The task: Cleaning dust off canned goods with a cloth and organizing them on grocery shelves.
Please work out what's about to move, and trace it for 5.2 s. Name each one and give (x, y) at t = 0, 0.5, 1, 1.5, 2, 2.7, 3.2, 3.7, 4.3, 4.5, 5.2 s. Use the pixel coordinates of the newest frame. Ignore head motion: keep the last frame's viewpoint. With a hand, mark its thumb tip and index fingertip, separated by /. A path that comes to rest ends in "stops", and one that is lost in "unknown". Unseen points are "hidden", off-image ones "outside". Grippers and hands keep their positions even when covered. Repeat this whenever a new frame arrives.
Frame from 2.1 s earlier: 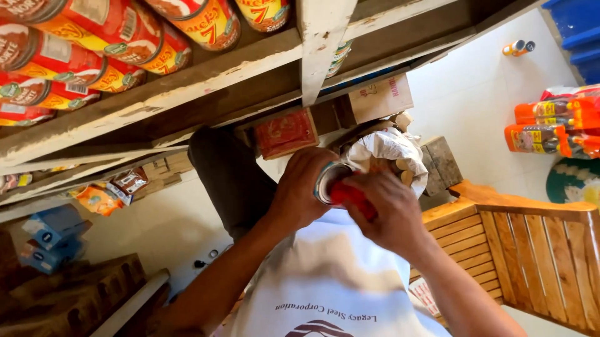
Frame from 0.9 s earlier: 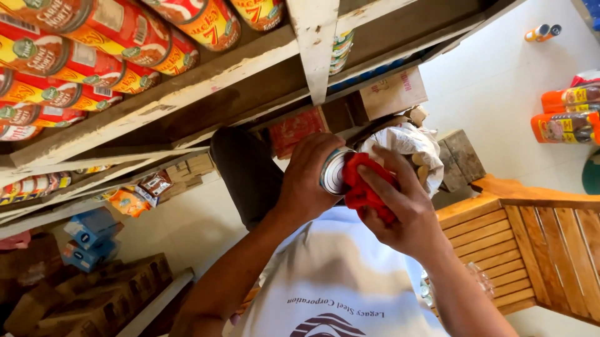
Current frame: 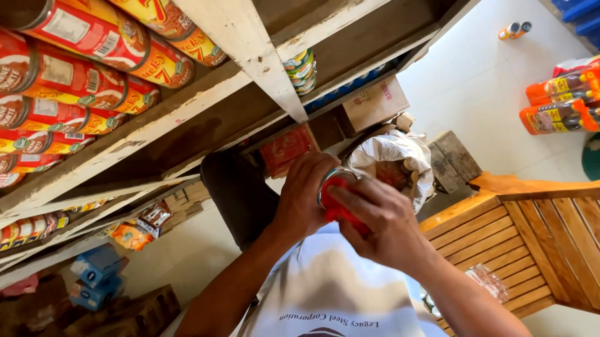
tin can with blue, white and yellow label: (331, 184) (328, 184) (330, 189) (331, 188) (329, 188) (331, 184) (333, 190) (329, 190) (333, 193) (323, 205) (321, 234)
red cloth: (343, 204) (356, 187) (355, 192) (358, 187) (348, 183) (350, 190) (356, 197) (346, 197) (350, 210) (376, 196) (365, 237)
left hand: (345, 195)/(339, 161) (344, 192)/(339, 157) (342, 191)/(343, 158) (345, 193)/(340, 160) (344, 192)/(341, 160) (343, 194)/(339, 158) (339, 198)/(343, 162) (339, 196)/(340, 162) (334, 204)/(335, 166) (332, 217)/(323, 178) (332, 253)/(316, 216)
right hand: (340, 210)/(331, 187) (354, 195)/(343, 173) (352, 198)/(341, 178) (351, 188)/(346, 178) (340, 182)/(343, 172) (337, 187)/(342, 173) (343, 190)/(338, 182) (338, 188)/(339, 188) (342, 209)/(344, 208) (368, 185)/(373, 183) (366, 220)/(360, 211)

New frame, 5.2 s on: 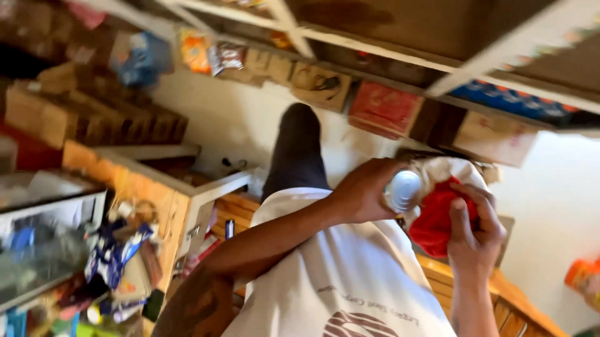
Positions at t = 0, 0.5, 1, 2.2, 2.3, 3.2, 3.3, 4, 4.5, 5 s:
tin can with blue, white and yellow label: (401, 191) (344, 210) (258, 164) (266, 166) (268, 174) (257, 178) (257, 187) (257, 181) (260, 184) (259, 187)
red cloth: (441, 217) (385, 240) (330, 196) (256, 187) (287, 167) (256, 181) (257, 195) (256, 190) (248, 197) (256, 194)
left hand: (400, 213)/(409, 172) (339, 240)/(348, 206) (242, 132)/(275, 156) (261, 155)/(286, 180) (259, 152)/(280, 179) (245, 149)/(271, 166) (247, 149)/(274, 161) (254, 154)/(271, 167) (259, 160)/(273, 170) (263, 162)/(278, 173)
right hand: (453, 203)/(452, 192) (380, 240)/(390, 207) (342, 184)/(346, 165) (249, 181)/(265, 182) (270, 163)/(287, 169) (234, 186)/(256, 161) (247, 186)/(260, 164) (247, 190)/(264, 168) (243, 184)/(249, 181) (250, 187)/(257, 184)

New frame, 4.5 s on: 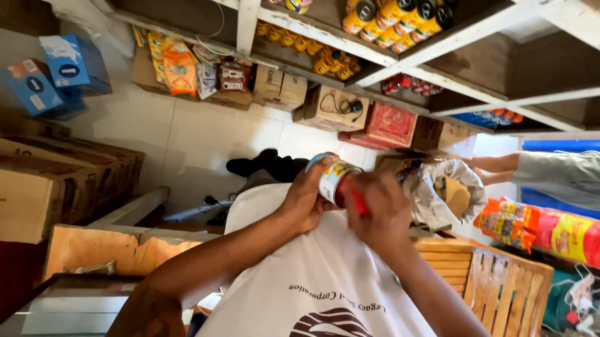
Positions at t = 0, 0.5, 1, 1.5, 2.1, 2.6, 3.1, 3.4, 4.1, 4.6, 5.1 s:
red cloth: (354, 195) (360, 189) (367, 187) (366, 187) (353, 203) (357, 203) (359, 195) (360, 197) (353, 195) (351, 190) (351, 182)
right hand: (343, 183)/(348, 178) (350, 183)/(356, 179) (358, 179)/(361, 173) (358, 178)/(359, 171) (349, 192)/(349, 187) (351, 193)/(352, 184) (348, 185)/(351, 177) (348, 192)/(353, 180) (346, 188)/(347, 181) (345, 185)/(346, 178) (342, 178)/(344, 164)

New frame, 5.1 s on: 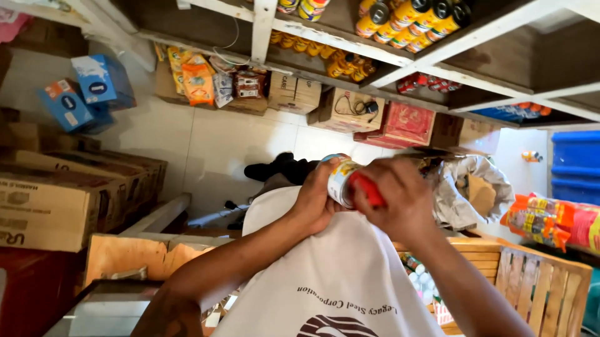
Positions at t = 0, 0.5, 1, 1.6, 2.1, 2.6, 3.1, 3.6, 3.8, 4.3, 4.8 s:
tin can with blue, white and yellow label: (342, 180) (342, 178) (342, 175) (342, 175) (343, 178) (342, 185) (340, 182) (346, 193) (337, 175) (317, 197) (307, 212)
red cloth: (367, 189) (366, 188) (368, 186) (376, 189) (377, 191) (413, 182) (391, 210) (382, 198) (374, 186) (384, 197) (449, 199)
left hand: (340, 152)/(350, 157) (339, 152)/(347, 158) (341, 149)/(349, 156) (344, 150)/(349, 155) (343, 150)/(350, 154) (331, 155)/(351, 160) (325, 152)/(351, 157) (331, 161)/(360, 156) (311, 150)/(339, 144) (280, 175)/(314, 158) (276, 189)/(325, 171)
right hand: (358, 184)/(360, 170) (359, 186)/(358, 174) (359, 182)/(359, 171) (367, 186)/(367, 178) (369, 184)/(369, 176) (403, 173)/(406, 163) (408, 173)/(394, 163) (403, 167)/(382, 152) (440, 180)/(398, 149) (414, 206)/(406, 195) (455, 209)/(459, 218)

